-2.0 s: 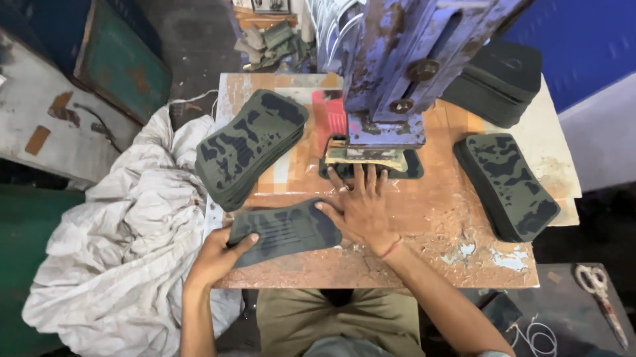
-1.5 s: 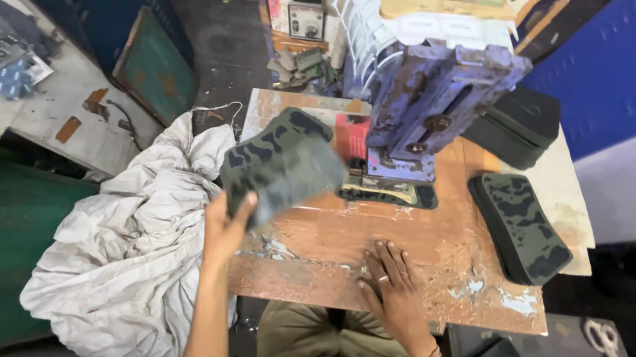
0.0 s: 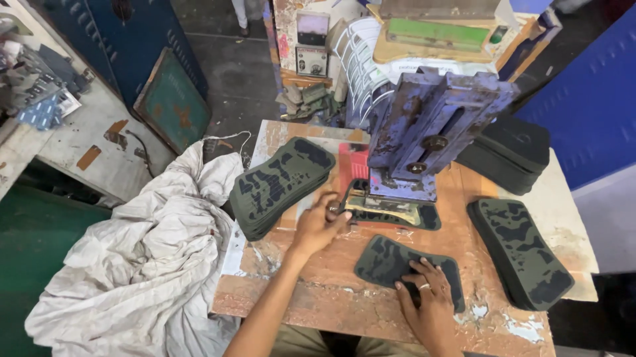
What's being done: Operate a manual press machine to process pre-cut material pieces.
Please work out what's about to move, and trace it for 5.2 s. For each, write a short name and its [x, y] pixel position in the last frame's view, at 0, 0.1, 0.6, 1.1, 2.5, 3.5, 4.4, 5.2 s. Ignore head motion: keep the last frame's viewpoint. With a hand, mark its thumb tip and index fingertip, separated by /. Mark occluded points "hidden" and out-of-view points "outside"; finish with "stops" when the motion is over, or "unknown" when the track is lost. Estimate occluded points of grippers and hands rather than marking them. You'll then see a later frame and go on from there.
camouflage fabric piece: [392, 212] [395, 210] [329, 248] [301, 272] [286, 180] [286, 180] [286, 180] hidden
camouflage fabric piece: [407, 270] [408, 271] [408, 277] [393, 212] [394, 215] [397, 210] [306, 270] [285, 179]
camouflage fabric piece: [525, 250] [525, 250] [525, 250] [525, 250] [518, 238] [419, 269] [392, 216] [391, 214]
left hand: [347, 215]/[338, 197] [354, 211]/[348, 193] [295, 263]/[294, 238] [277, 271]/[276, 268] [314, 265]/[313, 250] [356, 214]/[355, 199] [274, 277]/[275, 275] [256, 205]/[257, 197]
right hand: [400, 285]/[408, 278] [401, 285]/[408, 278] [362, 322]/[379, 283] [341, 247]/[356, 211] [503, 248]/[523, 236] [405, 289]/[416, 279] [340, 250]/[356, 216] [399, 294]/[411, 270]

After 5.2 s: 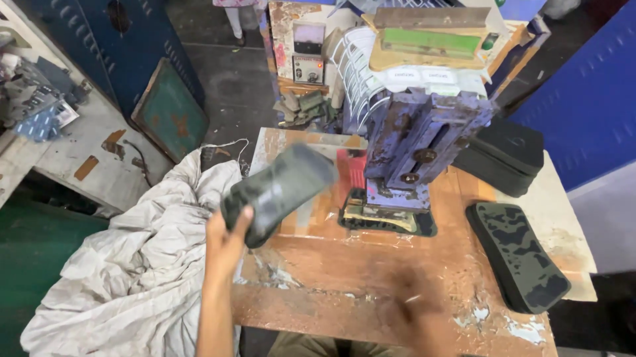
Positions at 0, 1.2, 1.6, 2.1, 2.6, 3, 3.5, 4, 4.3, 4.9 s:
camouflage fabric piece: [388, 220] [393, 215] [329, 255] [301, 279] [286, 212] [278, 176] [279, 183] stops
camouflage fabric piece: [521, 254] [408, 274] [409, 283] [387, 224] [388, 218] [388, 218] [388, 218] [388, 218] [389, 216] [298, 275]
camouflage fabric piece: hidden [518, 253] [518, 253] [518, 253] [518, 253] [518, 253] [511, 243] [412, 274] [409, 271] [388, 219]
left hand: [252, 215]/[253, 207] [352, 219]/[347, 200] [293, 277]/[294, 244] [273, 281]/[274, 281] [256, 233]/[253, 225] [257, 200]/[241, 179] [309, 270]/[307, 254] [336, 233]/[322, 209] [349, 223]/[347, 211] [268, 285]/[268, 281]
right hand: [398, 302]/[409, 277] [404, 286]/[411, 282] [360, 337]/[379, 294] [338, 261]/[353, 225] [369, 306]/[375, 274] [410, 294]/[427, 266] [514, 251]/[517, 249] [400, 293]/[411, 288] [392, 293]/[401, 281] [346, 260]/[358, 222]

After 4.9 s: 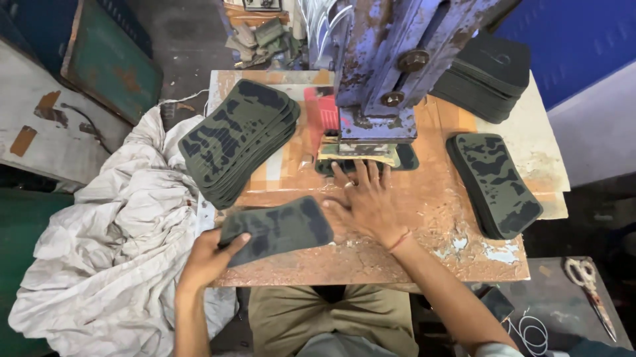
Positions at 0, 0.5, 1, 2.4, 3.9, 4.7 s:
camouflage fabric piece: [276, 229] [279, 228] [232, 120] [239, 138] [239, 138] hidden
camouflage fabric piece: [367, 161] [366, 161] [366, 161] [371, 160] [277, 227] [237, 126]
camouflage fabric piece: [497, 183] [497, 183] [497, 183] [403, 218] [362, 163] [362, 163]
camouflage fabric piece: hidden hidden hidden [495, 186] [495, 186] [489, 175]
left hand: [246, 242]/[246, 238] [250, 237]/[248, 234] [206, 138]/[182, 111] [330, 170]/[324, 149] [247, 242]/[248, 240] [217, 147]/[211, 134]
right hand: [325, 209]/[335, 167] [339, 232]/[345, 194] [359, 257]/[361, 225] [394, 234]/[401, 231] [346, 255]/[349, 222] [482, 188]/[496, 179]

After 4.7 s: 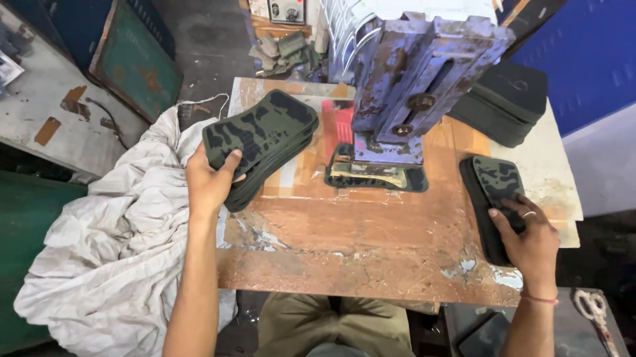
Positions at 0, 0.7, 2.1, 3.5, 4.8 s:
camouflage fabric piece: [376, 177] [380, 176] [291, 236] [257, 136] [257, 136]
camouflage fabric piece: [502, 198] [392, 234] [381, 176] [381, 176] [292, 241]
camouflage fabric piece: hidden [509, 212] [509, 212] [407, 233] [382, 176]
left hand: [237, 151]/[232, 138] [334, 182]/[325, 159] [259, 239]/[257, 237] [318, 192]/[303, 168] [261, 242]/[260, 240]
right hand: [494, 211]/[509, 203] [384, 248]/[393, 245] [356, 262]/[362, 227] [390, 249]/[399, 242] [331, 211]/[347, 178]

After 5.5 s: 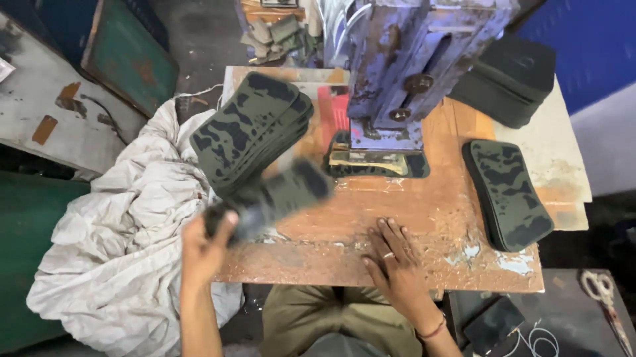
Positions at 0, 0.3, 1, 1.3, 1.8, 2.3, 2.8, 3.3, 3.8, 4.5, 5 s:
camouflage fabric piece: [270, 201] [237, 112] [254, 129] [254, 129] [254, 129] [254, 129] [254, 129] hidden hidden hidden hidden
camouflage fabric piece: [378, 164] [378, 164] [378, 164] [381, 164] [358, 193] [285, 228] [283, 225] [245, 122] [258, 133] stops
camouflage fabric piece: [510, 192] [507, 183] [505, 188] [472, 215] [399, 237] [377, 165] [374, 167] [374, 167] [374, 167] [374, 167] [378, 164]
camouflage fabric piece: hidden hidden hidden [506, 197] [506, 197] [506, 197] [506, 197] [506, 197] [501, 185] [390, 228] [387, 226]
left hand: [237, 217]/[235, 212] [221, 127]/[193, 91] [287, 164]/[261, 125] [334, 181]/[320, 153] [317, 213]/[316, 188] [256, 241]/[257, 239] [254, 237]/[250, 242] [227, 140]/[205, 116] [265, 163]/[247, 103] [302, 220]/[294, 196] [336, 174]/[323, 148]
right hand: [370, 257]/[376, 228] [480, 195]/[511, 177] [488, 199]/[505, 189] [468, 226]/[473, 216] [349, 288]/[368, 246] [328, 208]/[340, 169] [359, 254]/[362, 225] [365, 258]/[364, 244] [476, 199]/[499, 185] [374, 250]/[386, 236] [377, 246]/[385, 234]

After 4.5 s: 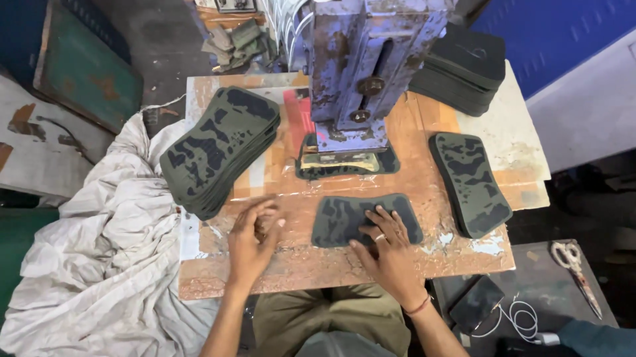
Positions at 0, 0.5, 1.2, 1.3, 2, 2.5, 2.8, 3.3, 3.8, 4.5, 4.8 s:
camouflage fabric piece: [348, 164] [350, 158] [256, 232] [260, 228] [263, 233] [208, 143] [214, 135] stops
camouflage fabric piece: [366, 221] [364, 220] [352, 177] [347, 160] [347, 163] [347, 163] [347, 163] [347, 163] [301, 197] [261, 233] [258, 233]
camouflage fabric piece: [472, 182] [472, 182] [472, 182] [472, 182] [472, 182] [463, 172] [466, 172] [363, 217] [364, 227] [347, 163] [343, 163]
left hand: [278, 221]/[268, 199] [310, 172]/[295, 147] [222, 261]/[223, 248] [228, 247]/[231, 245] [232, 248]/[232, 247] [180, 175]/[177, 168] [188, 163]/[147, 136] [293, 182]/[276, 155] [267, 225]/[261, 196] [236, 242]/[237, 240] [232, 246]/[230, 248]
right hand: [353, 244]/[363, 230] [356, 240]/[362, 228] [317, 238]/[324, 194] [306, 210]/[313, 168] [335, 256]/[338, 224] [447, 193]/[471, 177] [459, 189]/[471, 179] [359, 241]/[367, 231] [327, 283]/[338, 240] [308, 211]/[317, 173] [327, 257]/[329, 223]

